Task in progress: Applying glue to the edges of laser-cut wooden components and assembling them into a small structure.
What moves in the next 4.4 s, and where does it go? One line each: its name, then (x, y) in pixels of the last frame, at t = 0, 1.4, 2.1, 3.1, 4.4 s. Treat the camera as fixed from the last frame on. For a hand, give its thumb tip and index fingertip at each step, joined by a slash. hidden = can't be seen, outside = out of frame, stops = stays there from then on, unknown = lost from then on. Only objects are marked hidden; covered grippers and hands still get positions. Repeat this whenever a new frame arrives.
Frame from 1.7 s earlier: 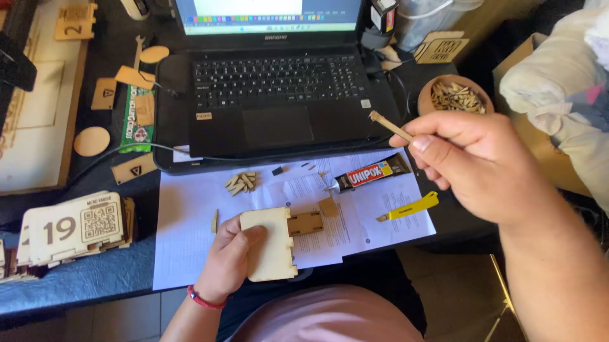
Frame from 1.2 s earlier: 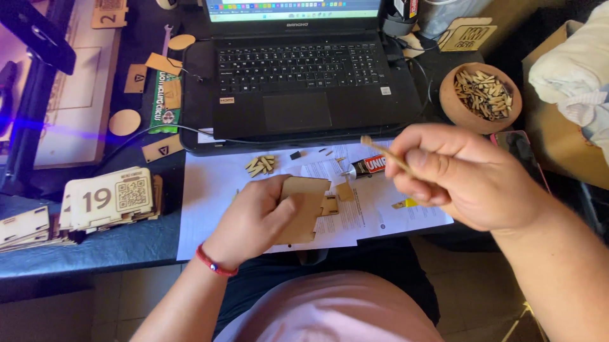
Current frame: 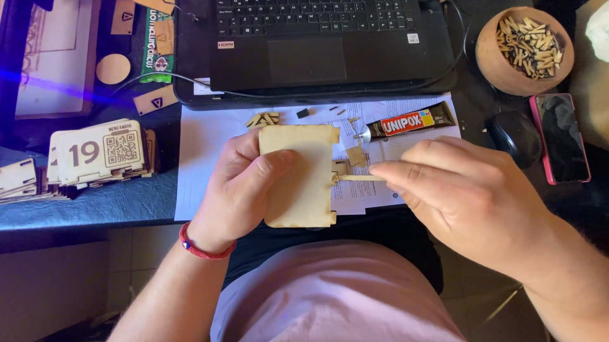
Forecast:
thin wooden applicator stick: (375, 178) (376, 204) (374, 202) (375, 207) (387, 196)
left hand: (287, 154)/(303, 153) (290, 150)/(299, 157) (288, 146)/(303, 141) (290, 147)/(305, 142) (291, 151)/(310, 142)
right hand: (398, 173)/(377, 167) (407, 201)/(388, 197) (403, 199)/(384, 198) (393, 207)/(379, 195) (403, 191)/(394, 184)

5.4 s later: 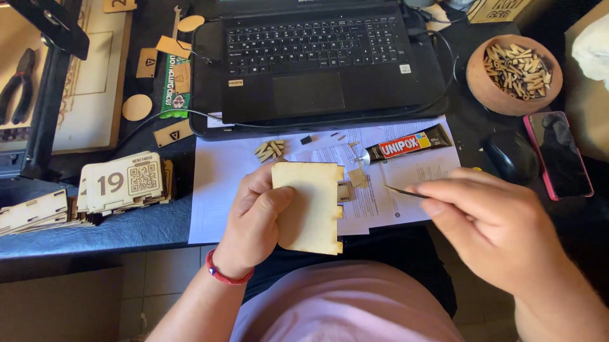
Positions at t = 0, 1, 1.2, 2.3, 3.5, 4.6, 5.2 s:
engraved wooden panel with tabs: (308, 207) (256, 171) (269, 178) (278, 184) stops
thin wooden applicator stick: (421, 196) (419, 168) (393, 190) (374, 171) (382, 177) (372, 168) (374, 159)
left hand: (285, 192)/(302, 186) (240, 196)/(247, 174) (245, 222)/(262, 193) (261, 192)/(269, 188) (263, 194)/(272, 188) stops
right hand: (429, 200)/(419, 188) (421, 180)/(422, 173) (395, 201)/(396, 196) (382, 175)/(380, 178) (386, 178)/(387, 184) (378, 174)/(377, 168) (378, 160)/(378, 159)

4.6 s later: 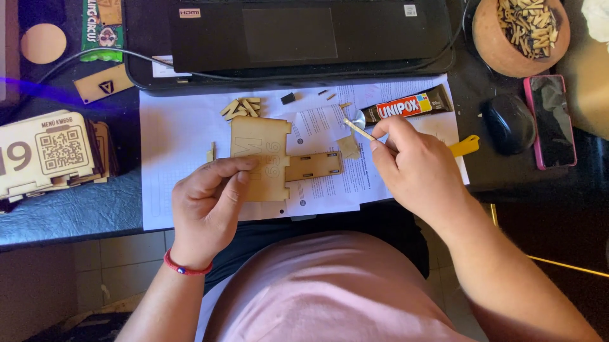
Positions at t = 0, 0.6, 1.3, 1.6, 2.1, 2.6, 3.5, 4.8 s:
engraved wooden panel with tabs: (260, 160) (259, 160) (258, 160) (259, 160) (260, 160) (272, 167) (304, 178) (312, 182)
thin wooden applicator stick: (369, 138) (372, 127) (360, 113) (366, 117) (389, 108) (424, 128) (390, 157) (395, 154)
left hand: (239, 172)/(249, 165) (239, 174)/(250, 166) (240, 175)/(249, 167) (241, 176)/(250, 167) (243, 176)/(251, 167) (261, 190)/(263, 176) (288, 203)/(291, 197) (297, 206)/(302, 199)
right hand: (376, 145)/(375, 137) (378, 128)/(377, 127) (390, 105)/(382, 120) (377, 107)/(388, 121) (405, 118)/(400, 113) (437, 136)/(436, 115) (407, 158)/(407, 155) (416, 154)/(406, 149)

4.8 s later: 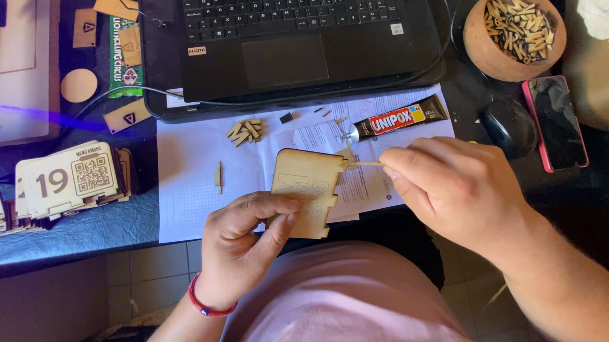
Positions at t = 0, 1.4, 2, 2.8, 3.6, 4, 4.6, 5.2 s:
engraved wooden panel with tabs: (304, 193) (307, 182) (311, 184) (304, 178) (312, 180) (313, 181) (319, 181) (318, 180)
thin wooden applicator stick: (379, 163) (367, 191) (374, 185) (425, 176) (367, 214) stops
left hand: (291, 216)/(294, 209) (294, 203)/(296, 195) (297, 205)/(300, 196) (290, 196)/(291, 188) (297, 199)/(299, 191) (300, 202)/(300, 193) (304, 203)/(306, 196) (304, 202)/(305, 195)
right hand: (399, 163)/(388, 158) (379, 184)/(376, 187) (386, 176)/(382, 181) (422, 177)/(414, 175) (374, 211)/(368, 207) (382, 209)/(375, 204) (379, 202)/(380, 210) (375, 203)/(373, 206)

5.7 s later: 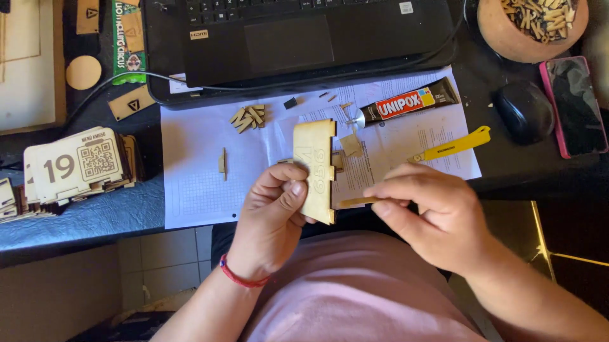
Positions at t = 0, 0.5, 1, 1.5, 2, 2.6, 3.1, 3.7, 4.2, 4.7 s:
engraved wooden panel with tabs: (315, 171) (319, 177) (319, 186) (320, 189) (324, 197) (328, 197) (326, 188) (328, 193) (327, 194) (339, 211)
thin wooden applicator stick: (371, 199) (367, 204) (364, 221) (369, 235) (368, 224) (377, 229) (385, 217) (383, 201) (397, 203) (387, 199)
left hand: (301, 188)/(302, 179) (305, 193)/(305, 184) (307, 200)/(307, 192) (311, 201)/(309, 196) (314, 207)/(313, 204) (318, 207)/(317, 205) (314, 204)/(315, 197) (316, 210)/(317, 203) (314, 211)/(314, 202) (326, 222)/(324, 217)
right hand: (375, 203)/(368, 193) (368, 205)/(364, 199) (378, 221)/(367, 211) (385, 234)/(371, 227) (380, 220)/(373, 211) (395, 227)/(384, 213) (402, 212)/(396, 203) (400, 188)/(400, 191) (418, 188)/(414, 194) (394, 196)/(390, 188)

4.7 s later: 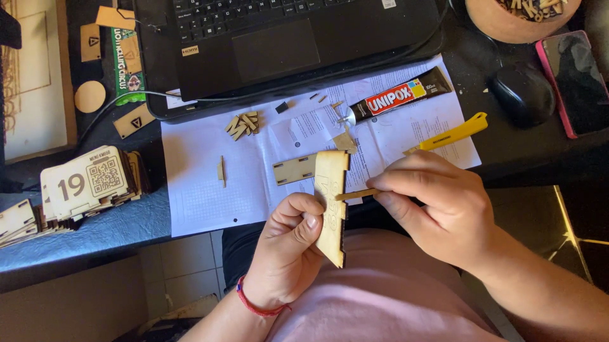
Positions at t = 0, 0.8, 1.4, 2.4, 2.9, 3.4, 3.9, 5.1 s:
engraved wooden panel with tabs: (330, 207) (333, 212) (336, 213) (272, 196) (273, 197) (275, 198) (281, 198) (309, 205)
thin wooden applicator stick: (372, 192) (392, 186) (385, 182) (362, 134) (359, 136) (354, 133) (361, 137) (349, 178)
left hand: (318, 220)/(316, 215) (321, 223)/(319, 218) (323, 223)/(323, 219) (263, 215)/(262, 205) (263, 215)/(263, 206) (265, 217)/(265, 207) (270, 215)/(271, 204) (296, 219)/(299, 214)
right hand: (379, 188)/(374, 181) (404, 179)/(398, 173) (400, 174)/(396, 169) (370, 142)/(366, 133) (367, 142)/(364, 142) (363, 139)/(358, 132) (377, 138)/(371, 135) (368, 170)/(362, 175)

